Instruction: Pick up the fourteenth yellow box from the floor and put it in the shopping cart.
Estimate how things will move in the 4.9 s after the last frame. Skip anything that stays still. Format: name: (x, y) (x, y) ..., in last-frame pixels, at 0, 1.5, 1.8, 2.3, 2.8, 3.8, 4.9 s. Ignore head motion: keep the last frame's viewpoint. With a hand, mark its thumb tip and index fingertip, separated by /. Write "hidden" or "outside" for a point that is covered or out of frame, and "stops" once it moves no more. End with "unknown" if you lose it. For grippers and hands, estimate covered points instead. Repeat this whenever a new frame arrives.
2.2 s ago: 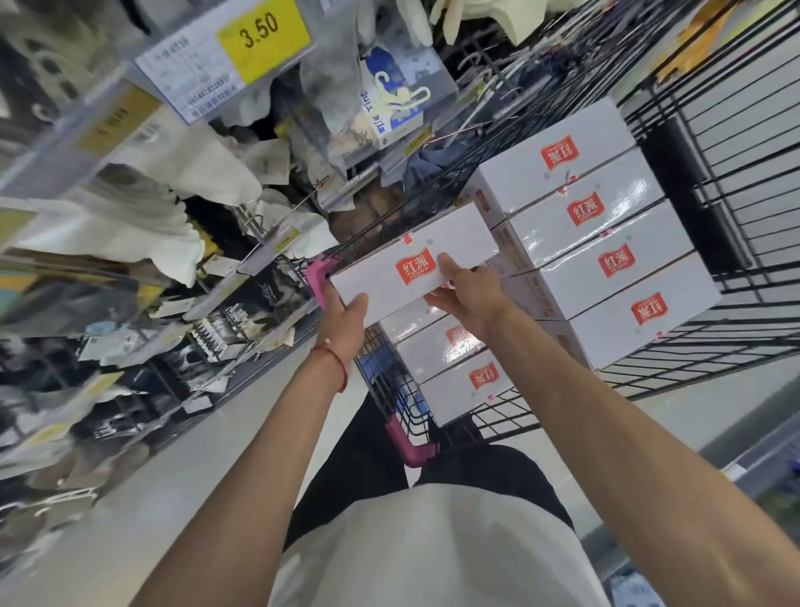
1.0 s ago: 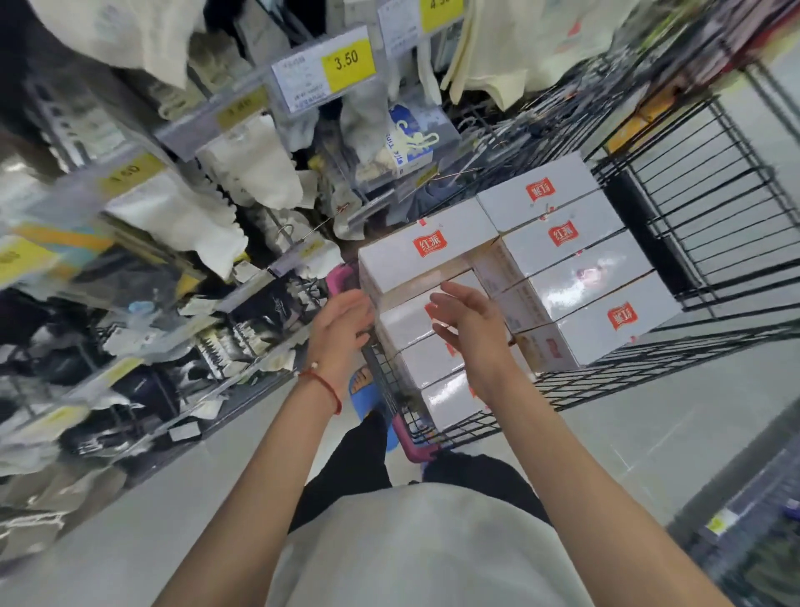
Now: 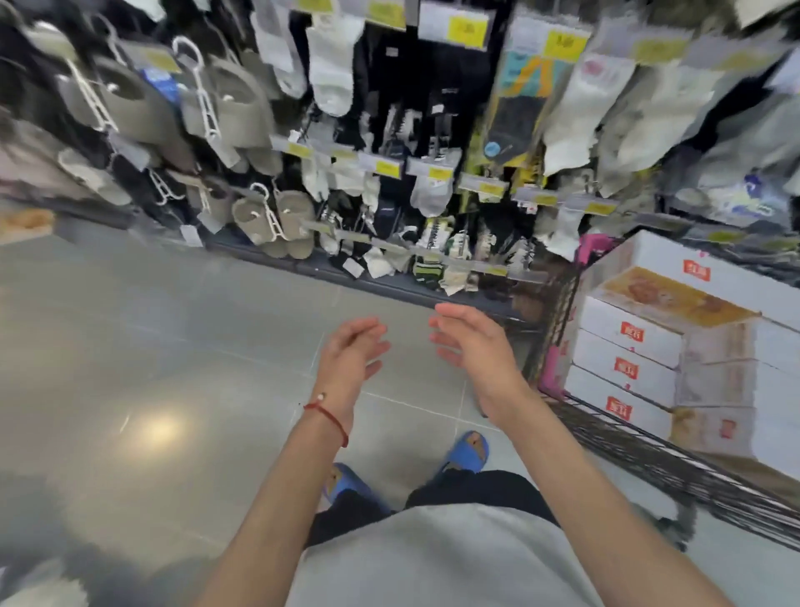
left hand: (380, 333)/(382, 322) outside outside outside outside outside outside
right hand: (440, 322)/(432, 312) outside outside outside outside outside outside

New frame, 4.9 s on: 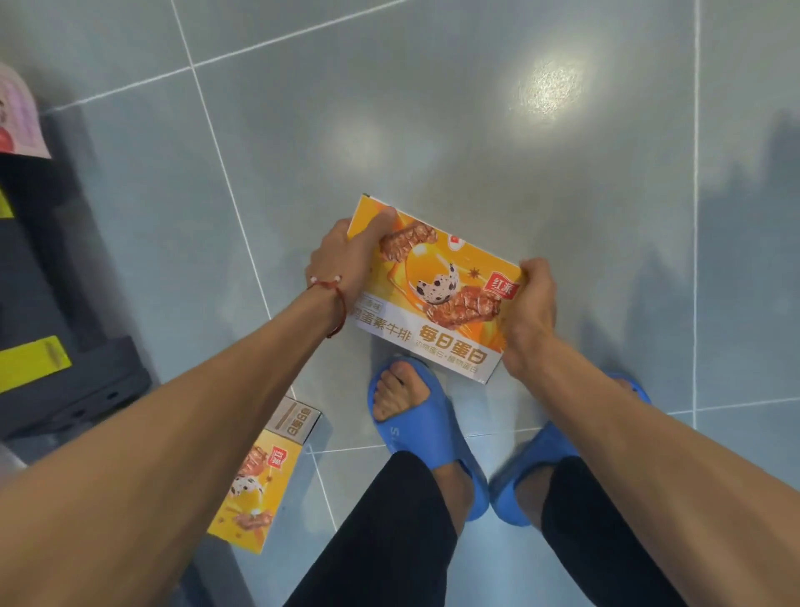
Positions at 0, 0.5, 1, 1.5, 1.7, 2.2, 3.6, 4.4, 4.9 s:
yellow and white snack box: (431, 288) (481, 367) hidden hidden hidden hidden hidden hidden hidden
left hand: (393, 207)/(377, 226) (446, 300)/(382, 292) unknown
right hand: (525, 261)/(499, 283) (621, 326)/(569, 336) unknown

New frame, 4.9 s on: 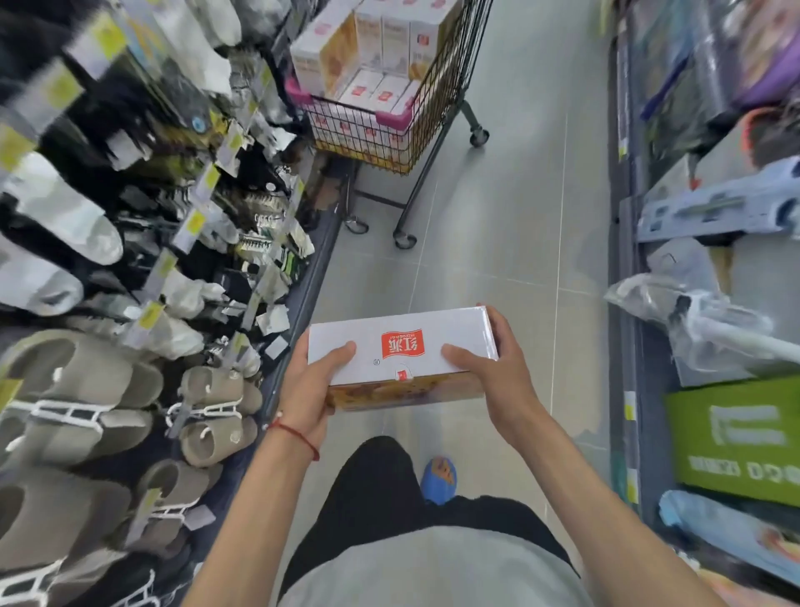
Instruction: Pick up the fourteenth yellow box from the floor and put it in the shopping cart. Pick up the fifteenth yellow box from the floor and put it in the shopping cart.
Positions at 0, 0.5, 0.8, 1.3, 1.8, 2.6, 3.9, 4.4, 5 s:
yellow and white snack box: (402, 357) (393, 193) (382, 131) (382, 57) (373, 44) (366, 65) (354, 51) stops
left hand: (354, 347)/(343, 329) (353, 166)/(344, 158) (342, 99)/(331, 97) (349, 30)/(339, 31) (343, 20)/(338, 32) (331, 66)/(336, 59) (326, 53)/(325, 58) (338, 74)/(334, 71) (331, 207)/(321, 204)
right hand: (445, 350)/(469, 309) (421, 162)/(443, 139) (407, 93)/(430, 75) (403, 10)/(417, 4) (391, 8)/outside (367, 36)/(396, 40) (365, 29)/(365, 31) (370, 41)/(366, 37) (336, 161)/(321, 164)

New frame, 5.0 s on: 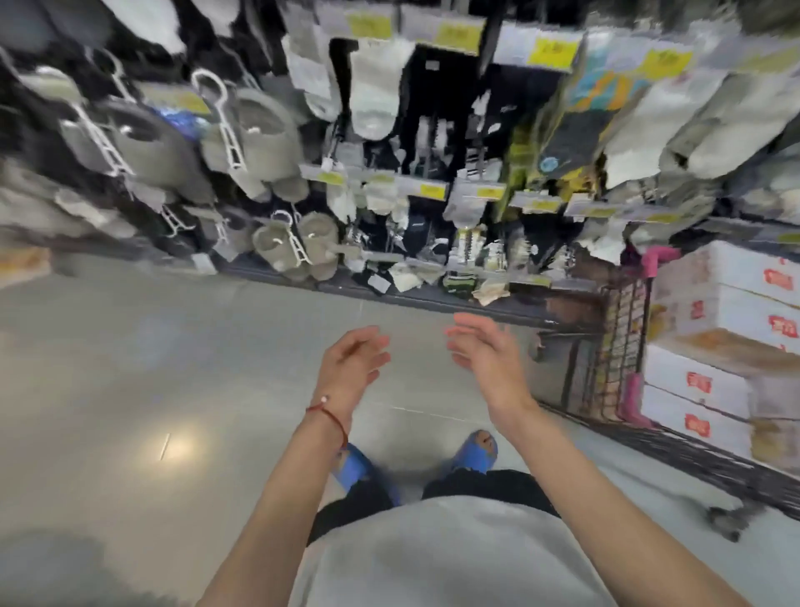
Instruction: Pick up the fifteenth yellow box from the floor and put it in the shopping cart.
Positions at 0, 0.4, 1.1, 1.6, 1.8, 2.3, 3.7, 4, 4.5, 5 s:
yellow and white snack box: (22, 264) (22, 264) (22, 264) (22, 264) (22, 264) (22, 264) (22, 264) (22, 264) (19, 272) (9, 281)
left hand: (380, 344)/(383, 332) (134, 400)/(141, 382) outside outside outside outside outside outside outside outside
right hand: (455, 341)/(450, 323) (206, 362)/(200, 348) outside outside outside outside outside outside (37, 259)/(53, 256) (11, 271)/(28, 272)

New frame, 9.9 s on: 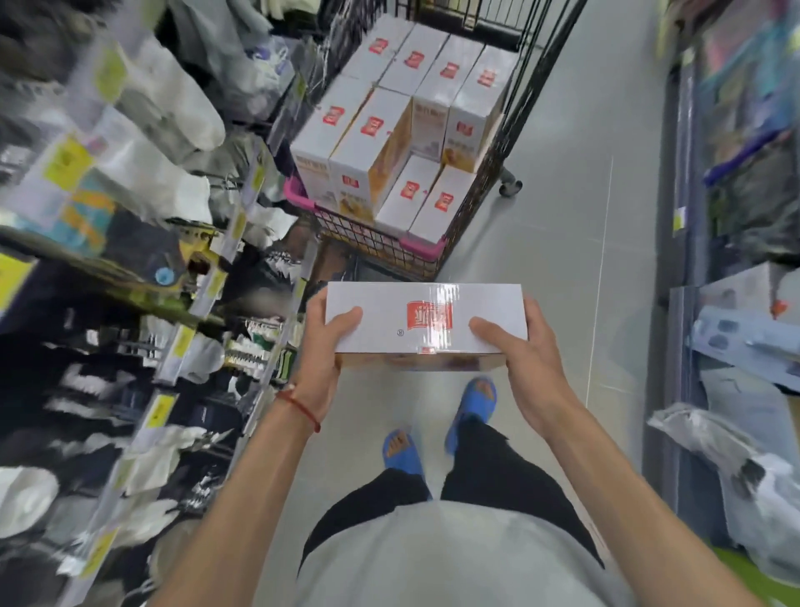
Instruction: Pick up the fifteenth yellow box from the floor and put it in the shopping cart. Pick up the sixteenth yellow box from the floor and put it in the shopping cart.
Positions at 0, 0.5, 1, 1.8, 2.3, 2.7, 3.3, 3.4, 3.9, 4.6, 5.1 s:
yellow and white snack box: (425, 324) (434, 220) (417, 181) (408, 178) (408, 185) (409, 187) (405, 186) (405, 182) (406, 158) (406, 158) hidden
left hand: (362, 315)/(347, 292) (397, 183)/(367, 180) (371, 155)/(352, 138) (392, 163)/(366, 159) (391, 174)/(368, 177) (389, 171)/(357, 186) (390, 166)/(361, 175) (398, 165)/(371, 169) (432, 256)/(410, 250) (545, 532)/(530, 547) outside
right hand: (475, 322)/(492, 294) (487, 161)/(495, 136) (450, 107)/(460, 82) (423, 105)/(409, 89) (431, 106)/(413, 92) (439, 125)/(428, 100) (441, 122)/(429, 99) (440, 120)/(430, 104) (440, 182)/(425, 187) (466, 454)/(460, 473) outside

